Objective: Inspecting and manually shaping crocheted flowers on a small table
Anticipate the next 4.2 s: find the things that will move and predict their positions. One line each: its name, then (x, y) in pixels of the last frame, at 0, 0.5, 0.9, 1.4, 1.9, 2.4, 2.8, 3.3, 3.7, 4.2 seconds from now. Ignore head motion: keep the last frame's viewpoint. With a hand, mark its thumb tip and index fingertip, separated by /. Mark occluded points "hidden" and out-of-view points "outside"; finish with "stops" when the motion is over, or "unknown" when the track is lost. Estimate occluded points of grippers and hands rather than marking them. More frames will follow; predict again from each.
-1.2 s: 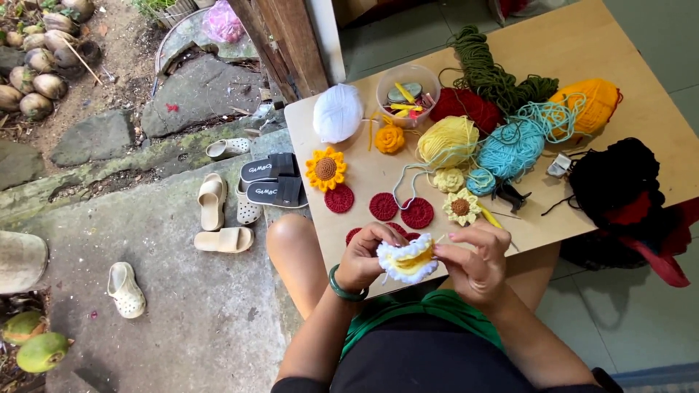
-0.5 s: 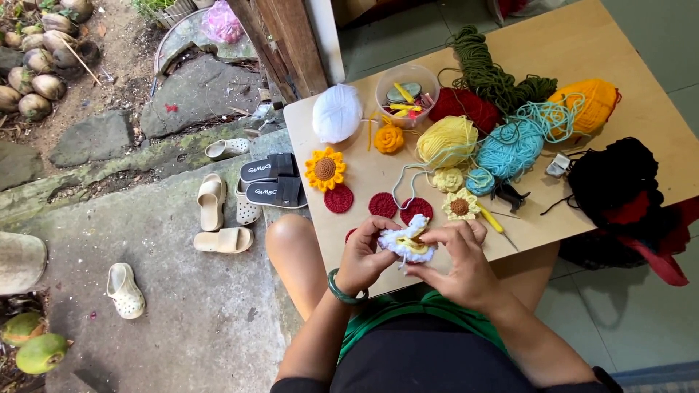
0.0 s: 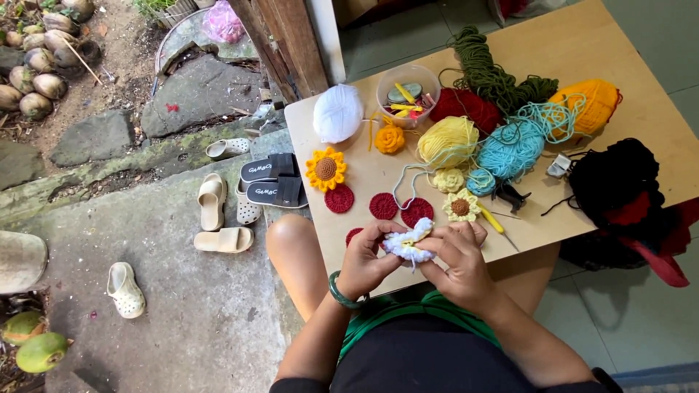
white crocheted flower with yellow center: (404, 250) (405, 250) (412, 258) (428, 251) (418, 274) (427, 257) (423, 235) (419, 232) (407, 218) (406, 218)
white crocheted flower with yellow center: (412, 235) (411, 236) (413, 248) (429, 240) (423, 262) (428, 244) hidden hidden hidden hidden
left hand: (404, 255)/(404, 231) (401, 254)/(405, 234) (403, 262)/(404, 235) (418, 265)/(387, 231) (405, 262)/(400, 254) (412, 258)/(405, 244) (401, 238)/(408, 236) (409, 248)/(414, 222) (395, 229)/(397, 208) (393, 230)/(395, 209)
right hand: (416, 257)/(415, 247) (424, 254)/(425, 240) (407, 276)/(412, 233) (447, 262)/(442, 237) (427, 281)/(430, 254) (420, 259)/(430, 243) (427, 217)/(423, 224) (425, 214)/(418, 213) (429, 217)/(432, 194) (413, 246)/(412, 242)

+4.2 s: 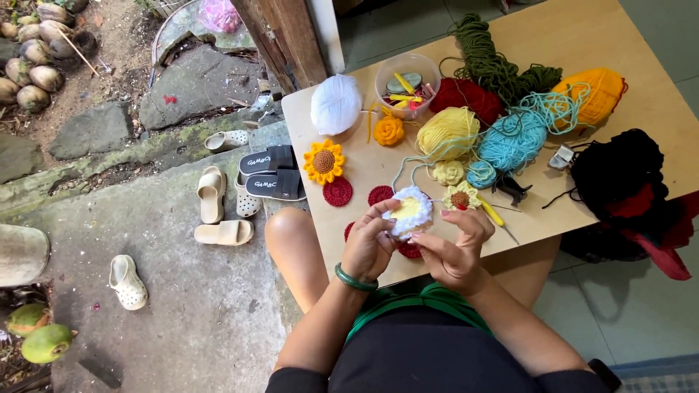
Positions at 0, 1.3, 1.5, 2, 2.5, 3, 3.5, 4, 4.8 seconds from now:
white crocheted flower with yellow center: (407, 212) (410, 237) (411, 238) (405, 233) (414, 238) (410, 244) (408, 242) (410, 241) (364, 190)
left hand: (393, 224)/(396, 203) (399, 218)/(407, 209) (399, 218)/(406, 210) (396, 217)/(406, 207) (390, 216)/(418, 212) (386, 219)/(414, 215) (386, 218)/(411, 212) (397, 216)/(415, 210) (353, 192)/(366, 182)
right hand: (414, 241)/(413, 237) (412, 256)/(424, 229) (410, 261)/(420, 243) (397, 259)/(401, 227) (442, 234)/(449, 221) (436, 243)/(430, 236) (439, 246)/(426, 247) (429, 234)/(414, 233) (444, 223)/(436, 229)

